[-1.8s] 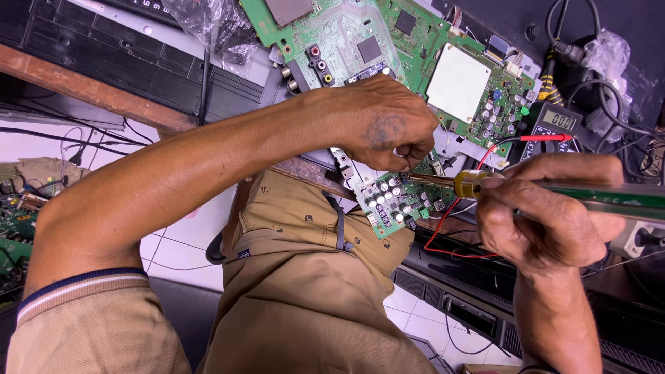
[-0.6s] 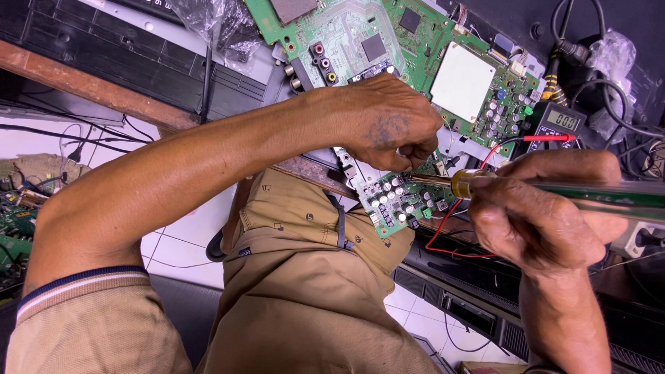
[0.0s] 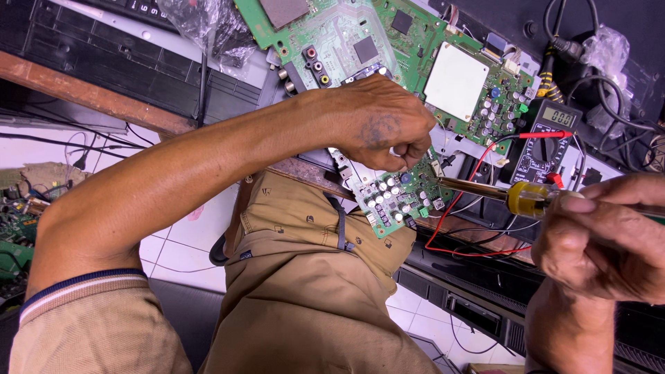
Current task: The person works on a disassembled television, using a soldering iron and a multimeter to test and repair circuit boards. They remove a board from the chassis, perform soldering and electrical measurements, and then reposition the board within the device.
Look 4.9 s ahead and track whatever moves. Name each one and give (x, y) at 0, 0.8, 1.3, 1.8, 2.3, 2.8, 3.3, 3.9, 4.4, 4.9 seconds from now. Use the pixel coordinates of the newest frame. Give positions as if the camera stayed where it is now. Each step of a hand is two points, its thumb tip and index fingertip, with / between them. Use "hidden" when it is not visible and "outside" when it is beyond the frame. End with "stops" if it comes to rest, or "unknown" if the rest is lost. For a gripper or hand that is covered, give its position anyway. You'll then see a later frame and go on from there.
green and yellow soldering iron: (608, 210) (618, 230) (630, 236) (624, 248) (588, 235) (541, 226) (538, 226) (546, 232) stops
left hand: (398, 151)/(389, 157) (399, 160)/(398, 165) (400, 158)/(402, 164) (405, 163)/(404, 163) (408, 164)/(407, 162) (415, 169)/(410, 161) (413, 173)/(405, 166) (437, 200)/(434, 159) (330, 198)/(442, 105) (333, 174)/(423, 94)
right hand: (577, 234)/(577, 197) (558, 250)/(571, 215) (581, 219)/(592, 215) (609, 220)/(620, 244) (560, 225)/(577, 236) (496, 228)/(503, 226) (498, 227)/(505, 228) (504, 230)/(509, 230) (513, 232)/(519, 235) (508, 233)/(516, 236)

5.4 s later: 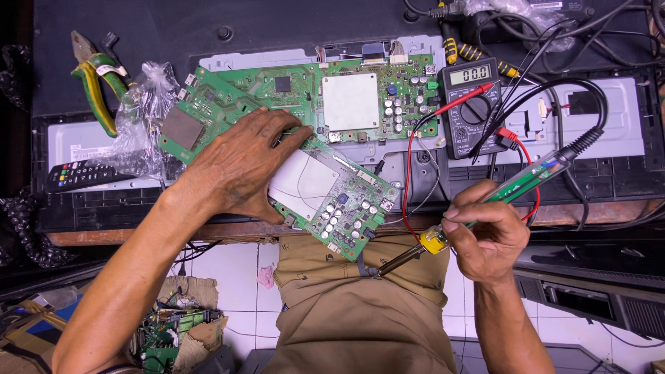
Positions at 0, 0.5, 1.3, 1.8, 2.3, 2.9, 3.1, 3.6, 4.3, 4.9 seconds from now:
green and yellow soldering iron: (484, 206) (485, 202) (480, 191) (462, 165) (459, 165) stops
green circuit board with blue module: (274, 164) (250, 127) (296, 161) (295, 159) stops
left hand: (277, 225)/(309, 133) (285, 193)/(263, 73) (336, 213)/(301, 115) (336, 215)/(301, 96) (334, 199)/(292, 101) (336, 187)/(291, 100) (335, 186)/(291, 101) (332, 181)/(291, 101) stops
right hand: (448, 216)/(455, 218) (448, 214)/(455, 215) (446, 204)/(455, 201) (434, 178)/(442, 172) (431, 177)/(438, 173) (428, 179)/(434, 175) stops

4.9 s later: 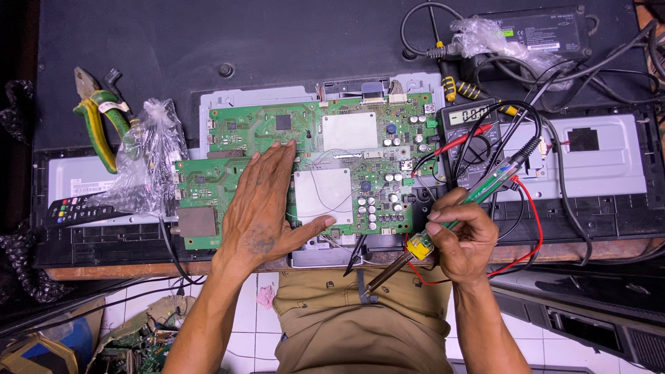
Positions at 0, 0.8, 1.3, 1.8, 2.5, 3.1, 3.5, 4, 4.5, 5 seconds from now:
green and yellow soldering iron: (459, 210) (459, 211) (459, 210) (459, 210) (477, 217) (658, 40) outside outside outside outside
left hand: (331, 221)/(293, 144) (331, 219)/(292, 144) (330, 221)/(284, 141) (331, 221)/(287, 142) (335, 221)/(293, 142) (317, 106)/(304, 48) (352, 65)/(328, 34) (364, 72)/(344, 31) (364, 75)/(341, 27) (355, 71)/(344, 23)
right hand: (431, 223)/(436, 219) (431, 223)/(436, 219) (431, 223)/(436, 219) (431, 223)/(436, 219) (456, 240)/(459, 218) (632, 69)/outside outside outside outside outside

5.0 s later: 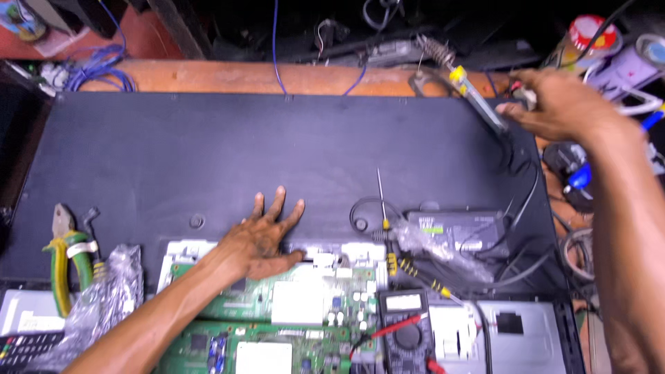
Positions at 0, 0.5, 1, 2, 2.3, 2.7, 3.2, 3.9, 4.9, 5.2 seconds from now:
green circuit board with blue module: (234, 353) (234, 353) (244, 353) (236, 353) (252, 353) (270, 340) (248, 351) (242, 372) outside outside
left hand: (305, 255)/(303, 202) (288, 316)/(277, 239) outside/(237, 324) outside/(183, 342) outside/(175, 352) outside/(178, 341) outside/(178, 339) outside/(178, 365) outside outside
right hand: (503, 113)/(510, 82) (338, 358)/(335, 327) (332, 295)/(332, 283) outside/(359, 342) (377, 373)/(377, 338) (386, 364)/(388, 333) outside/(374, 341) (356, 347)/(356, 318) (270, 272)/(274, 266) (274, 265)/(277, 264)

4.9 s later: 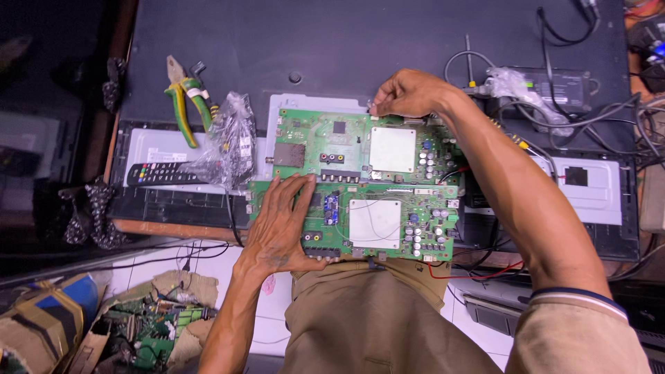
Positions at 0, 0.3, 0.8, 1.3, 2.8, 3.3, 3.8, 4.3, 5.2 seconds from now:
green circuit board with blue module: (351, 221) (359, 220) (353, 221) (357, 220) (375, 227) (372, 226) (374, 226) (384, 235) (373, 241)
yellow and black screwdriver: (473, 96) (473, 96) (473, 96) (473, 96) (473, 96) (473, 96) (473, 96) (473, 96) (490, 105)
left hand: (329, 259)/(317, 177) (334, 259)/(326, 176) (332, 260)/(320, 177) (332, 257)/(326, 174) (351, 264)/(349, 182) (344, 260)/(350, 179) (349, 262)/(350, 180) (358, 268)/(364, 187) (351, 277)/(347, 199)
right hand: (374, 113)/(374, 112) (375, 110)/(375, 113) (378, 117)/(374, 113) (379, 111)/(381, 116) (452, 116)/(435, 119) (445, 119)/(437, 124) (447, 102)/(433, 111) (526, 143)/(514, 131) (479, 127)/(471, 120)

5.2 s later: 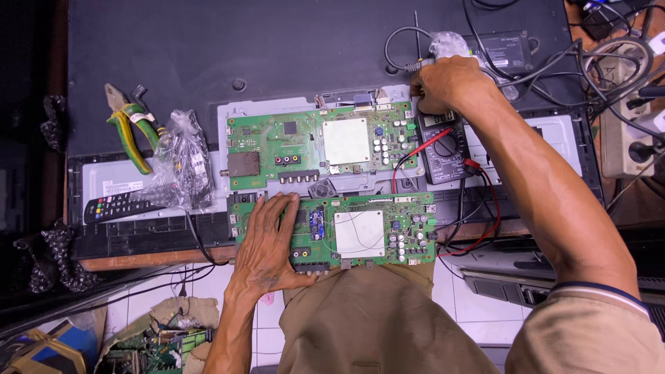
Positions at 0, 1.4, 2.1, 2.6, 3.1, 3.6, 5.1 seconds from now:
green circuit board with blue module: (334, 235) (332, 215) (334, 214) (340, 221) (359, 213) stops
black digital multimeter: (445, 145) (445, 145) (445, 145) (449, 150) (501, 143) hidden (485, 140)
yellow and black screwdriver: (422, 79) (453, 103) (507, 119) (519, 185) (507, 155) (484, 98) (419, 168)
left hand: (320, 274)/(298, 198) (320, 262)/(307, 185) (322, 259)/(306, 183) (325, 267)/(315, 190) (351, 258)/(336, 183) (349, 263)/(332, 186) (347, 261)/(332, 187)
right hand: (423, 102)/(416, 97) (450, 109)/(441, 94) (463, 125)/(476, 103) (426, 154)/(463, 102) (479, 110)/(517, 87) (450, 89)/(451, 110) (407, 168)/(408, 173)

